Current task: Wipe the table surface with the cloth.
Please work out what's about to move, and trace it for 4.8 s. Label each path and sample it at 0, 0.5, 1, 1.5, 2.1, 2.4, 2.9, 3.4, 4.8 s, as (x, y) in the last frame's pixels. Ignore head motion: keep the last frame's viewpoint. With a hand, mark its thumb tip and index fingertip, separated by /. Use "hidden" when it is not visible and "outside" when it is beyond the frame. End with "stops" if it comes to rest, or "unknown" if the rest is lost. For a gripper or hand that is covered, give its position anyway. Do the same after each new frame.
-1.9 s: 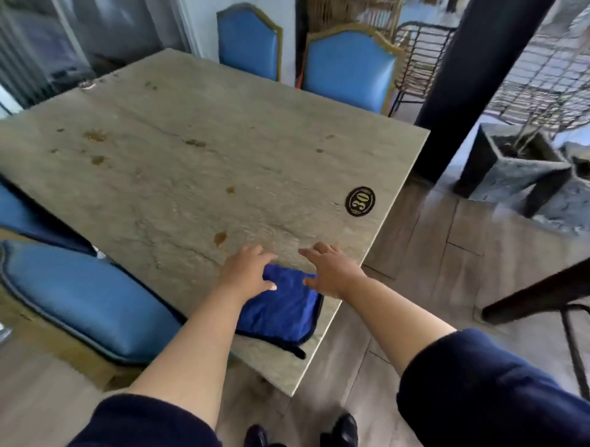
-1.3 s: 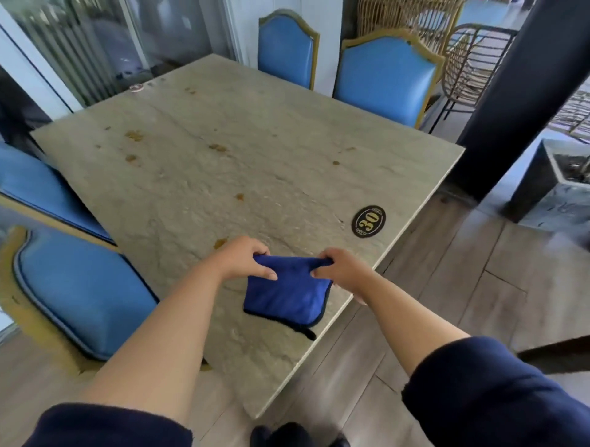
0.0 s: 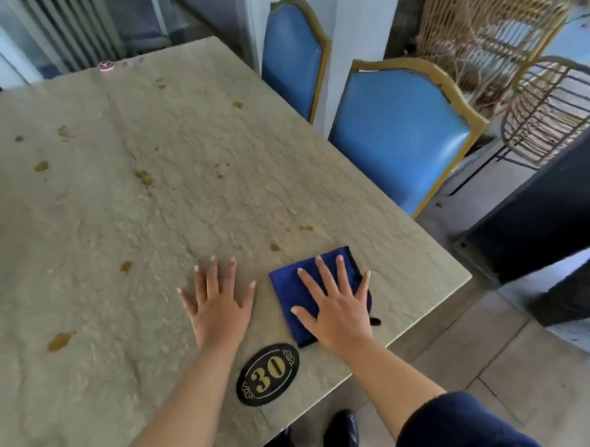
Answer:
folded blue cloth with black trim: (321, 295) (279, 270) (249, 259) (259, 288) (348, 321) (378, 304) (365, 235) (303, 181) (237, 185)
left hand: (250, 281)/(229, 256) (229, 281)/(207, 260) (215, 280)/(192, 265) (214, 284)/(194, 263) (292, 295)/(285, 273) (318, 290)/(315, 266) (314, 236)/(305, 215) (304, 234)/(270, 221) (265, 169)/(240, 164)
right hand: (294, 304)/(304, 268) (271, 287)/(249, 265) (237, 281)/(219, 255) (242, 321)/(226, 282) (333, 343)/(322, 304) (353, 310)/(361, 272) (343, 247)/(347, 213) (282, 191)/(285, 166) (301, 158)/(286, 149)

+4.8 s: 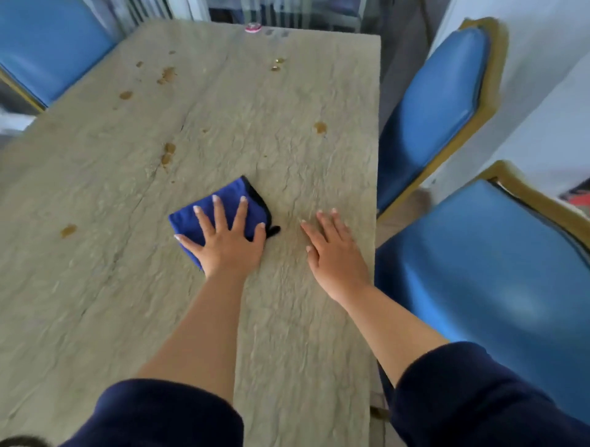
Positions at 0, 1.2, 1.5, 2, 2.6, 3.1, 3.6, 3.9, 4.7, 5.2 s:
folded blue cloth with black trim: (222, 221) (287, 302) (346, 304) (307, 248) (271, 217) (209, 203) (289, 191) (267, 157) (311, 174) (330, 127)
left hand: (261, 226)/(243, 200) (325, 287)/(293, 267) (383, 302)/(361, 275) (337, 233)/(310, 218) (294, 201)/(268, 190) (232, 183)/(206, 178) (282, 188)/(247, 197) (285, 186)/(249, 202) (278, 195)/(256, 197) (298, 152)/(280, 155)
right hand: (312, 243)/(307, 217) (341, 229)/(306, 217) (338, 224)/(301, 216) (311, 186)/(291, 179) (300, 170)/(283, 166) (286, 158)/(269, 150) (292, 175)/(272, 177) (270, 164)/(246, 155) (322, 211)/(286, 200) (334, 144)/(307, 149)

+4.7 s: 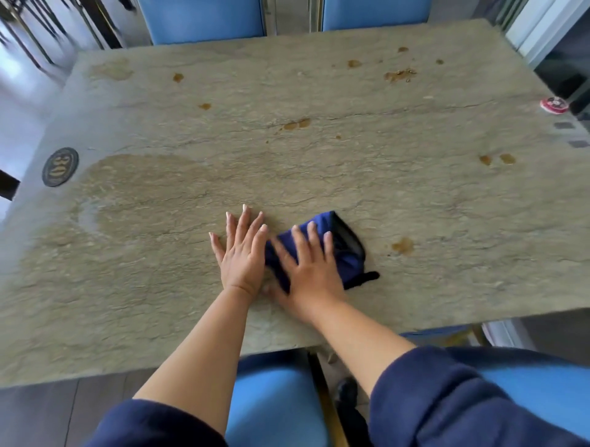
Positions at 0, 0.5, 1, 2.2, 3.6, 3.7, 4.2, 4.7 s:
folded blue cloth with black trim: (317, 255) (391, 253) (405, 195) (516, 221) (550, 189) (548, 210) outside outside
left hand: (261, 229)/(264, 211) (334, 229)/(331, 214) (366, 235)/(342, 210) (441, 218)/(430, 195) (575, 210)/(575, 177) (566, 237)/(573, 204) outside outside
right hand: (268, 282)/(276, 241) (362, 266)/(345, 237) (372, 202)/(370, 176) (500, 248)/(478, 221) outside/(584, 175) outside/(584, 180) outside outside

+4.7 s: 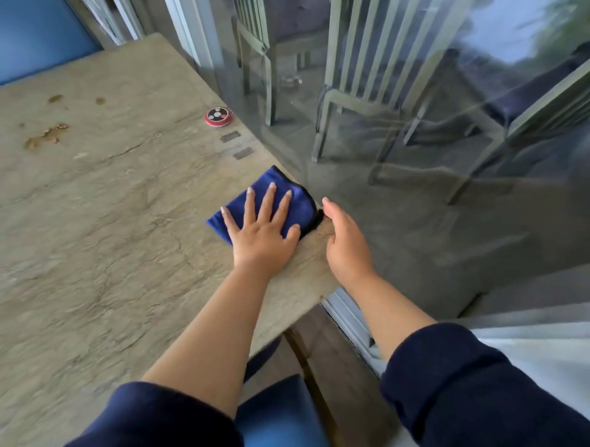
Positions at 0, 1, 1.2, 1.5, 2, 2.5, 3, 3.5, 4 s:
folded blue cloth with black trim: (265, 210) (225, 310) (211, 287) (110, 271) outside outside outside outside outside
left hand: (296, 223)/(288, 190) (157, 318)/(148, 283) (92, 350)/(73, 318) outside outside outside outside outside outside
right hand: (340, 239)/(328, 200) (208, 329)/(208, 287) (174, 309)/(180, 261) (59, 289)/(78, 245) outside outside outside outside outside

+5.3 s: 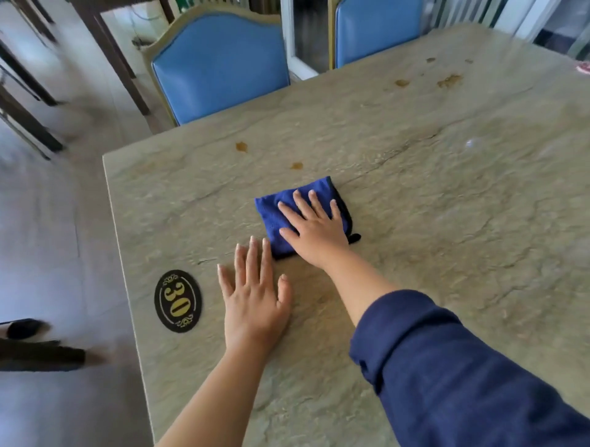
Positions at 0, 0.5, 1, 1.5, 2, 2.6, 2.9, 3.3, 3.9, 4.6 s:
folded blue cloth with black trim: (304, 217) (303, 214) (285, 284) (247, 212) (213, 203) (160, 217) (154, 179) (144, 190) (175, 185) (223, 190)
left hand: (281, 277)/(262, 240) (314, 236)/(287, 201) (305, 304)/(319, 266) (267, 224)/(277, 194) (223, 217)/(240, 189) (171, 232)/(188, 203) (152, 196)/(175, 171) (131, 211)/(161, 192) (159, 206)/(190, 193) (254, 140)/(274, 140)
right hand: (282, 227)/(281, 201) (362, 272)/(375, 250) (361, 274)/(375, 249) (308, 262)/(331, 237) (245, 241)/(267, 219) (221, 232)/(245, 213) (218, 204)/(243, 193) (217, 193)/(244, 189) (228, 207)/(244, 189) (237, 196)/(252, 192)

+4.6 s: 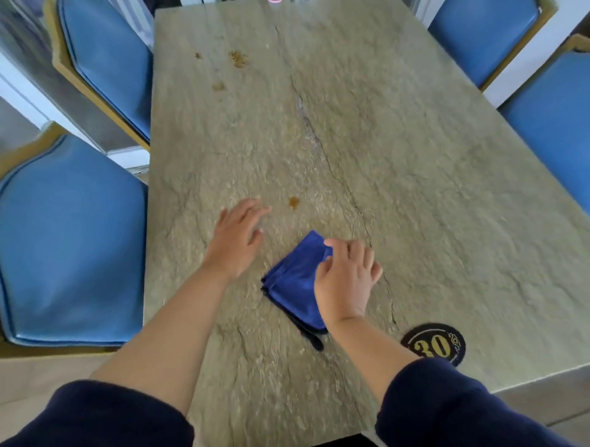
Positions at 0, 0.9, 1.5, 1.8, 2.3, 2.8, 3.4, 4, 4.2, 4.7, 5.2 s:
folded blue cloth with black trim: (307, 281) (333, 271) (309, 319) (196, 340) (187, 417) (235, 329) (273, 249) (262, 241) (231, 216) (281, 178) (279, 184)
left hand: (260, 226)/(270, 206) (248, 220)/(250, 194) (228, 238)/(236, 215) (232, 247)/(236, 216) (232, 258)/(236, 221) (223, 226)/(242, 213) (237, 199)/(256, 184) (247, 174)/(268, 162) (246, 169)/(269, 154) (246, 153)/(269, 138) (242, 149)/(268, 141)
right hand: (329, 264)/(330, 247) (307, 255)/(326, 233) (279, 299)/(305, 273) (162, 325)/(188, 292) (178, 372)/(220, 369) (220, 294)/(257, 283) (252, 224)/(283, 211) (261, 209)/(294, 214) (226, 192)/(257, 189) (267, 158)/(295, 149) (268, 161)/(296, 155)

